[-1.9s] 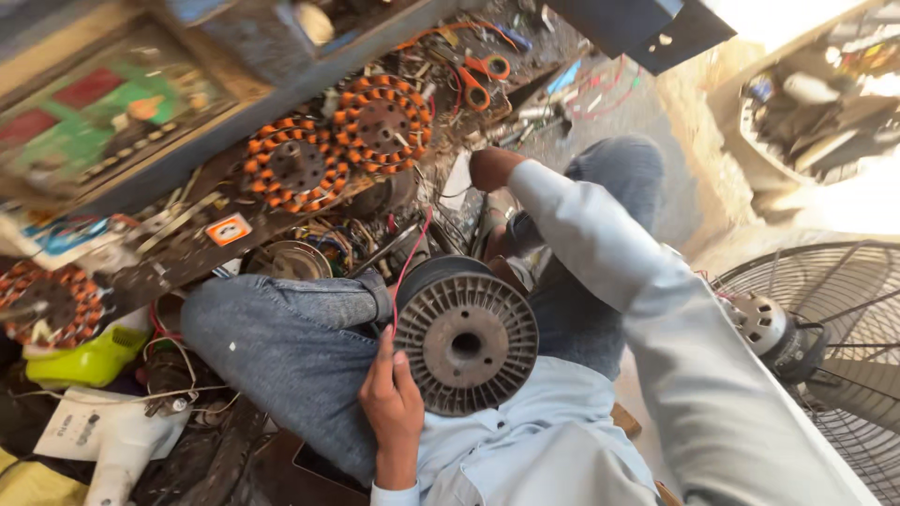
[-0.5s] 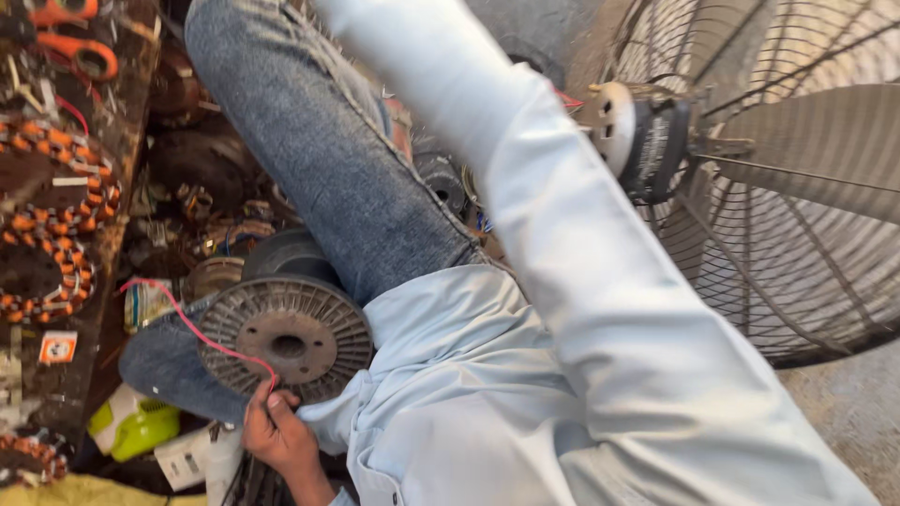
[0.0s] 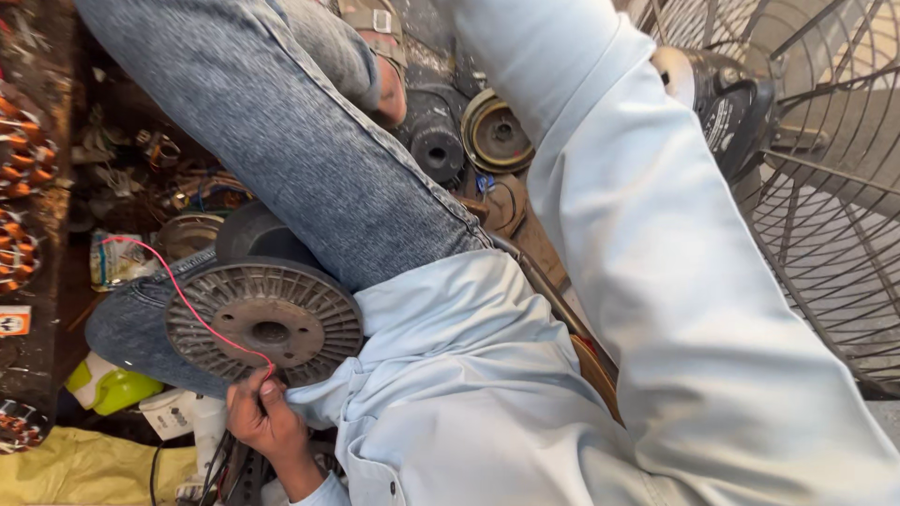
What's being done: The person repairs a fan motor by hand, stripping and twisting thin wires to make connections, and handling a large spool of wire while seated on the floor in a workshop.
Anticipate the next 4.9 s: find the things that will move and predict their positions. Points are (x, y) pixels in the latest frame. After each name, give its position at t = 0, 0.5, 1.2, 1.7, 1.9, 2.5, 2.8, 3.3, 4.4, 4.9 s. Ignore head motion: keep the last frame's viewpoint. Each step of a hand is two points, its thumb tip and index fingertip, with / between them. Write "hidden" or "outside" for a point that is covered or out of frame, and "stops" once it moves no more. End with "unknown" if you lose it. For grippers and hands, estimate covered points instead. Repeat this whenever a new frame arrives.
red wire: (190, 306) (212, 307) (246, 290) (206, 307) (179, 309) (371, 340) (351, 362) (291, 416) stops
grey sheathed cable: hidden hidden hidden hidden hidden (433, 39) (325, 61) (210, 65) (233, 257) (223, 269)
large ribbed wire spool: (267, 327) (270, 329) (287, 321) (245, 336) (225, 338) (306, 329) (333, 345) (314, 353) stops
left hand: (269, 375)/(270, 366) (276, 379)/(276, 369) (295, 369)/(295, 361) (263, 384)/(262, 377) (246, 389)/(245, 381) (326, 400)/(322, 388) (332, 405)/(326, 392) (322, 421)/(307, 404) (218, 312)/(198, 299) (200, 265)/(212, 249)

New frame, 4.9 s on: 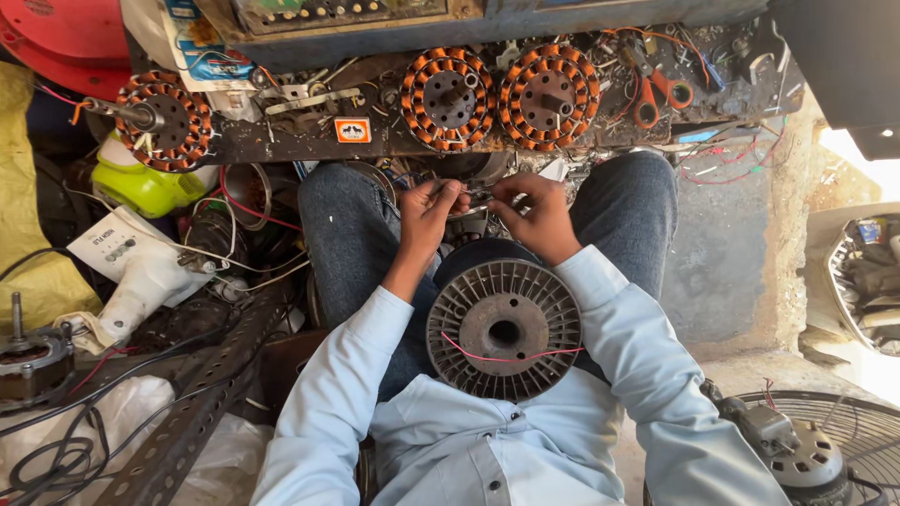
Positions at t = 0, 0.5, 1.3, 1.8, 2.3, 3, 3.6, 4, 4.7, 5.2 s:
grey sheathed cable: (475, 209) (476, 198) (475, 185) (472, 183) (463, 179) (455, 178) (440, 185) (442, 204) (451, 201) (455, 202)
left hand: (454, 185)/(464, 188) (471, 189)/(475, 197) (449, 174)/(452, 185) (446, 168)/(447, 186) (411, 163)/(415, 174) (341, 174)/(348, 183) (326, 161)/(337, 167) (337, 168)/(341, 179) (343, 171)/(355, 178) (449, 185)/(446, 191)
right hand: (490, 204)/(496, 195) (476, 200)/(481, 194) (505, 175)/(503, 176) (505, 170)/(501, 172) (529, 156)/(529, 157) (607, 147)/(608, 148) (583, 152)/(583, 156) (573, 194)/(576, 195) (618, 172)/(618, 175) (468, 218)/(464, 192)

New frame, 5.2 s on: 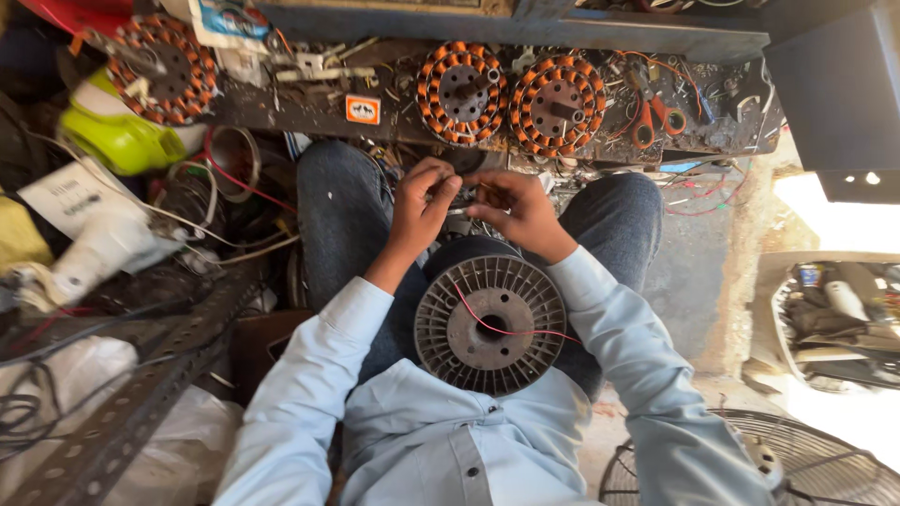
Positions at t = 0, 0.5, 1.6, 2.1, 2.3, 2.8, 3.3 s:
grey sheathed cable: (463, 197) (481, 191) (455, 192) (472, 208) (487, 202) (531, 197) (517, 207)
left hand: (460, 179)/(455, 185) (484, 204)/(476, 190) (338, 150)/(349, 160) (370, 152)/(371, 157) (450, 184)/(440, 170) (522, 219)/(516, 214) (501, 213)/(500, 214)
right hand: (472, 214)/(473, 189) (499, 178)/(499, 178) (634, 180)/(634, 177) (660, 198)/(657, 194) (638, 188)/(634, 180) (566, 182)/(562, 178) (549, 200)/(550, 174)

